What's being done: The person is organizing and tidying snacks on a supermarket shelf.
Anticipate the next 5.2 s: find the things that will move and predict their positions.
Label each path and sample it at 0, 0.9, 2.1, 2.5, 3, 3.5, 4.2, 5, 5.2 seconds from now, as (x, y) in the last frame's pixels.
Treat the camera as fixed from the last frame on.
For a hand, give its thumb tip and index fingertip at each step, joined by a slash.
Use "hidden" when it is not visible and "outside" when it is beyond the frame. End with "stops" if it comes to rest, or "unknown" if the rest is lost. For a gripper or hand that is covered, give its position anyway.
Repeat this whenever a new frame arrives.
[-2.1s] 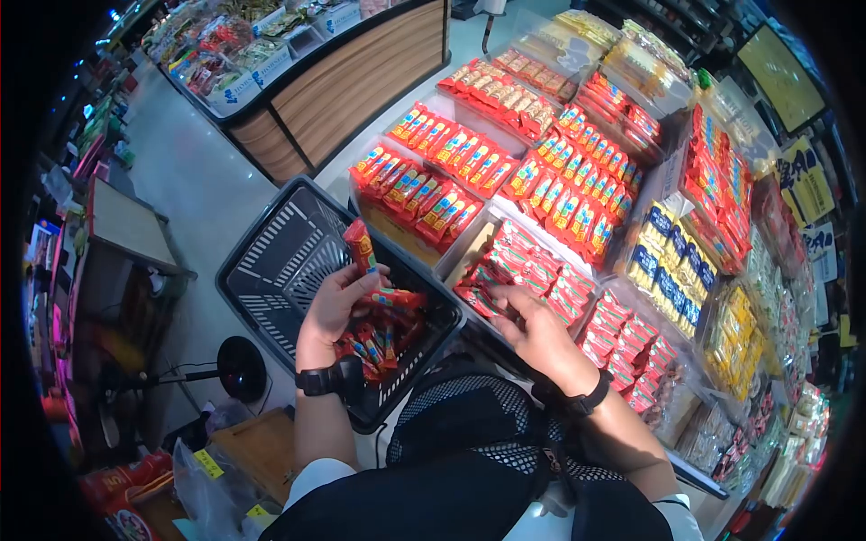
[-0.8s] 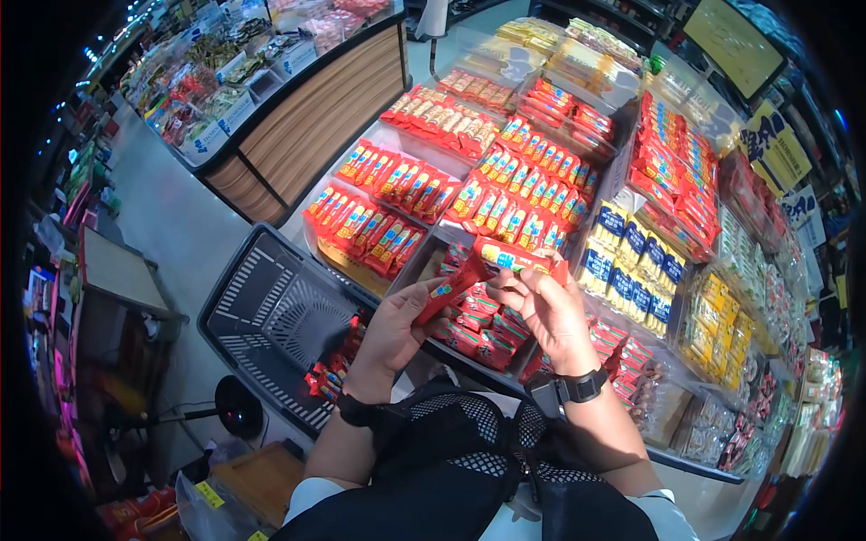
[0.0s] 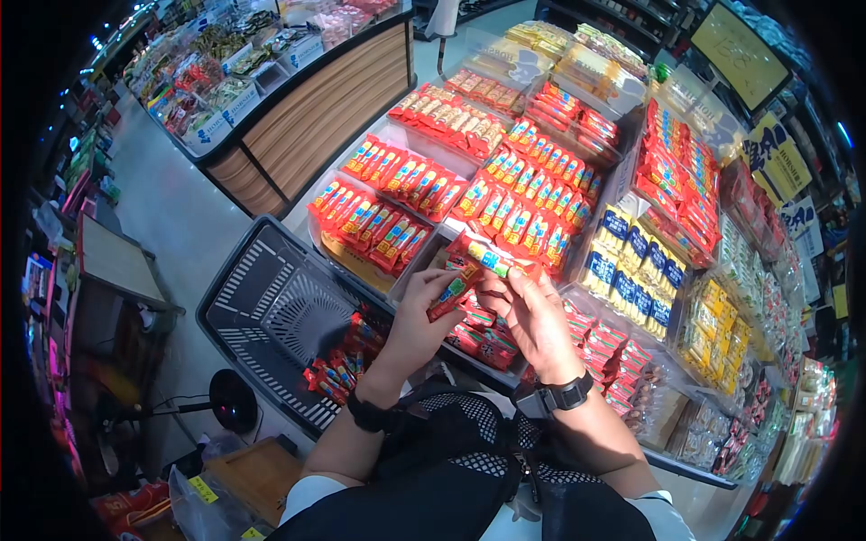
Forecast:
red snack bar packet: (453, 291) (452, 282) (468, 252) (483, 200) (494, 136) (539, 141) (537, 142) (533, 133) (534, 132)
red snack bar packet: (494, 260) (471, 270) (486, 250) (500, 199) (507, 136) (548, 142) stops
left hand: (461, 313)/(459, 270) (445, 285)/(439, 258) (483, 237)/(487, 231) (495, 192)/(502, 184) (485, 146)/(494, 146) (467, 173)/(470, 167) (490, 157)/(492, 145) (520, 150)/(522, 141) (519, 151)/(524, 138)
right hand: (515, 269)/(508, 261) (487, 284)/(486, 265) (482, 275)/(480, 274) (494, 214)/(491, 214) (509, 143)/(506, 147) (537, 142)/(539, 146) (537, 143)/(546, 154) (538, 152)/(548, 147) (538, 152)/(548, 148)

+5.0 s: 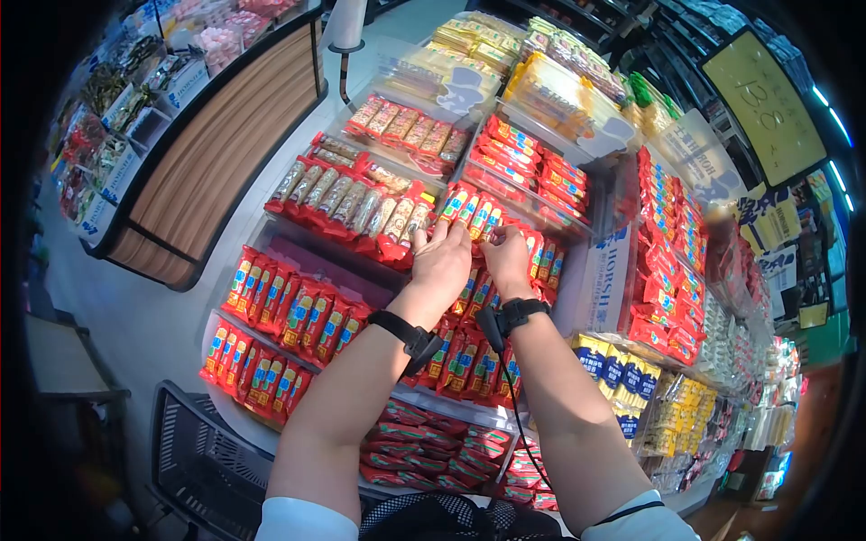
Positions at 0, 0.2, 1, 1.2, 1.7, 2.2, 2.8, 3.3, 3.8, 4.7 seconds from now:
pair of red snack bar packets: hidden hidden hidden hidden hidden hidden (291, 482) outside outside (526, 250)
left hand: (460, 252)/(462, 233) (458, 254)/(466, 230) (249, 450)/(240, 425) (244, 469)/(240, 457) (307, 441)/(298, 434) (316, 458)/(303, 440) (288, 483)/(276, 473) outside outside/(402, 527) (389, 439)/(397, 419)
right hand: (484, 241)/(498, 229) (484, 241)/(498, 230) (477, 440)/(482, 427) (469, 489)/(466, 477) (451, 520)/(448, 507) (428, 534)/(423, 519) (430, 535)/(426, 521) outside outside/(427, 538) (511, 262)/(528, 269)

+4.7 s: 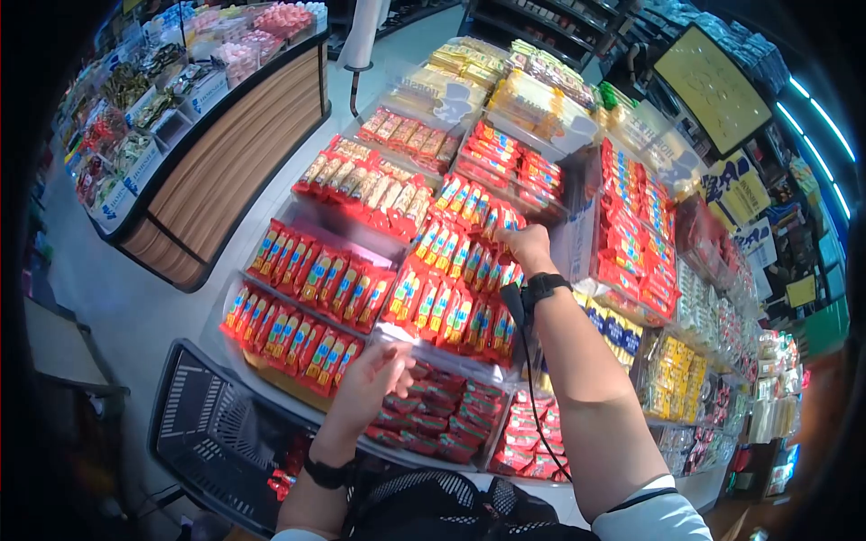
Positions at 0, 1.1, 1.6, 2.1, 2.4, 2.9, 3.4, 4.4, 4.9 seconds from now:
left hand: (396, 365)/(403, 352) (381, 347)/(388, 339) (388, 345)/(395, 337) (389, 350)/(394, 342) (377, 357)/(382, 346) (242, 433)/(241, 423) (314, 459)/(301, 440) (313, 479)/(300, 465) (310, 485)/(301, 477)
right hand: (496, 233)/(512, 242) (489, 226)/(507, 214) (485, 236)/(504, 215) (485, 241)/(495, 219) (485, 243)/(493, 219) (444, 410)/(440, 392) (424, 486)/(414, 471) (407, 494)/(396, 481) (412, 495)/(403, 482)

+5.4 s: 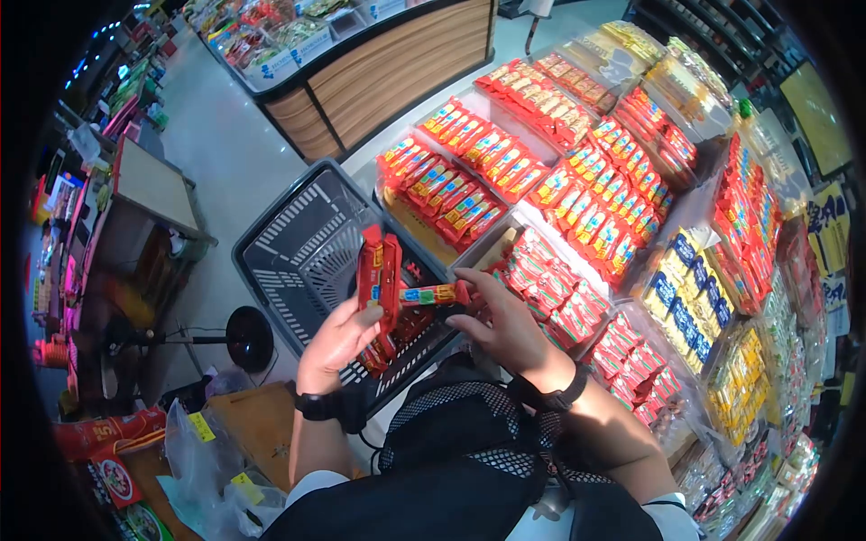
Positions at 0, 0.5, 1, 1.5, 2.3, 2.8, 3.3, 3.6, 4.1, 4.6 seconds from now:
red snack bar packet: (430, 295) (529, 281) (671, 171) (659, 162) (649, 132) (649, 132) (649, 132) (649, 132) (649, 132) hidden
red snack bar packet: (390, 280) (484, 249) (526, 216) (556, 195) (566, 170) (559, 172) (664, 179) (661, 189) (658, 189) (657, 180)
red snack bar packet: (371, 273) (460, 242) (504, 207) (541, 187) (544, 161) (545, 165) (521, 158) (535, 157) (556, 163) (556, 169)
left hand: (375, 303)/(391, 291) (471, 272)/(486, 250) (521, 237)/(527, 234) (553, 207)/(556, 207) (559, 178)/(560, 180) (557, 183)/(558, 176) (528, 173)/(522, 167) (536, 168)/(534, 170) (552, 173)/(553, 175) (549, 183)/(555, 183)
right hand: (455, 320)/(463, 274) (533, 303)/(539, 278) (653, 185)/(659, 193) (649, 179)/(655, 190) (640, 143)/(642, 148) (559, 170)/(569, 177) (658, 169)/(663, 181) (660, 181)/(665, 191) (654, 182)/(659, 188) (643, 175)/(645, 177)

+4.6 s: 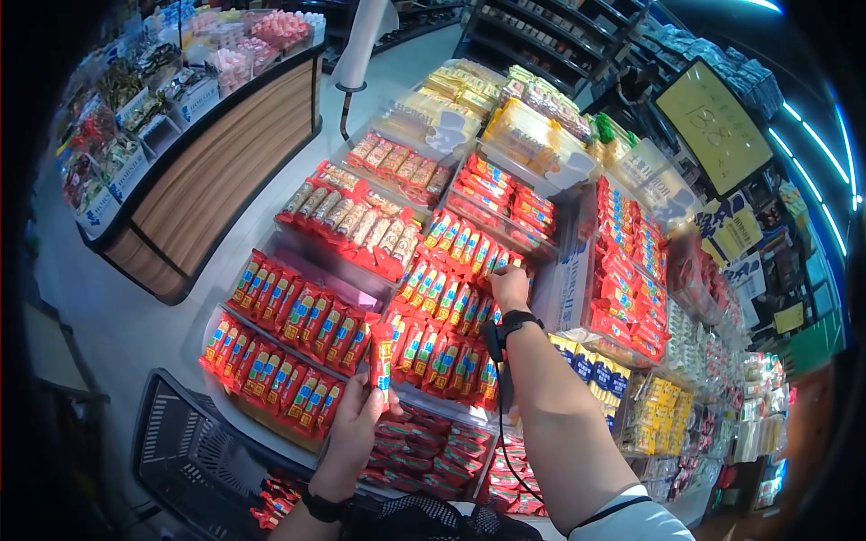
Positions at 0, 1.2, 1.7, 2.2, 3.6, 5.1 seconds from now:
red snack bar packet: (382, 360) (396, 324) (385, 322) (529, 272) hidden hidden
left hand: (378, 387)/(385, 376) (382, 351)/(382, 333) (360, 348)/(362, 333) (353, 354)/(358, 341) (186, 448)/(188, 440) (256, 495)/(251, 488)
right hand: (494, 272)/(497, 271) (392, 332)/(412, 299) (442, 285)/(444, 273) (524, 279)/(525, 281) (450, 298)/(453, 272) (384, 533)/(375, 522)

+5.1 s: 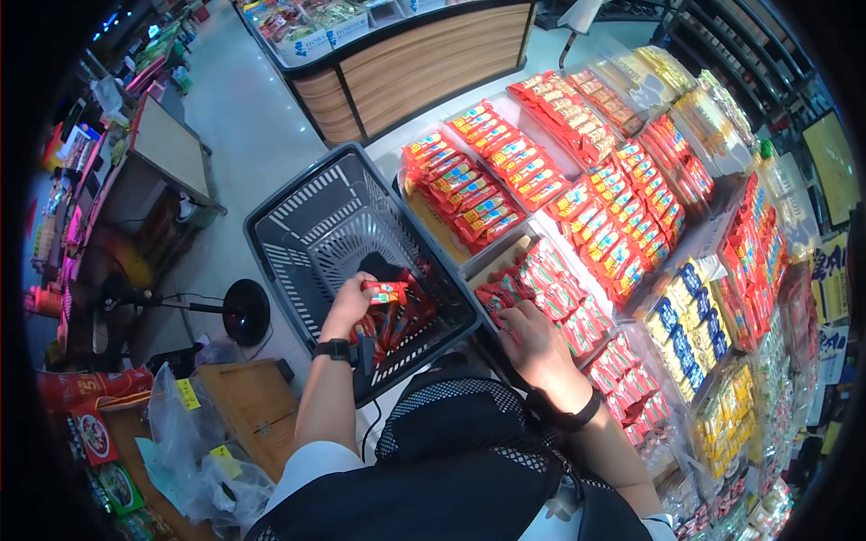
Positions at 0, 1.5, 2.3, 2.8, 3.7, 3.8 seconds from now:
red snack bar packet: (386, 287) (527, 283) (665, 203) (685, 211) (683, 212) (678, 204)
red snack bar packet: (383, 296) (508, 299) (565, 255) (567, 220) stops
left hand: (374, 283)/(372, 277) (502, 272)/(509, 256) (566, 238)/(567, 228) (567, 209)/(567, 198) stops
right hand: (505, 333)/(506, 314) (529, 319)/(543, 291) (668, 211)/(676, 218) (686, 212)/(686, 218) (678, 207)/(679, 213) (667, 208)/(669, 212)

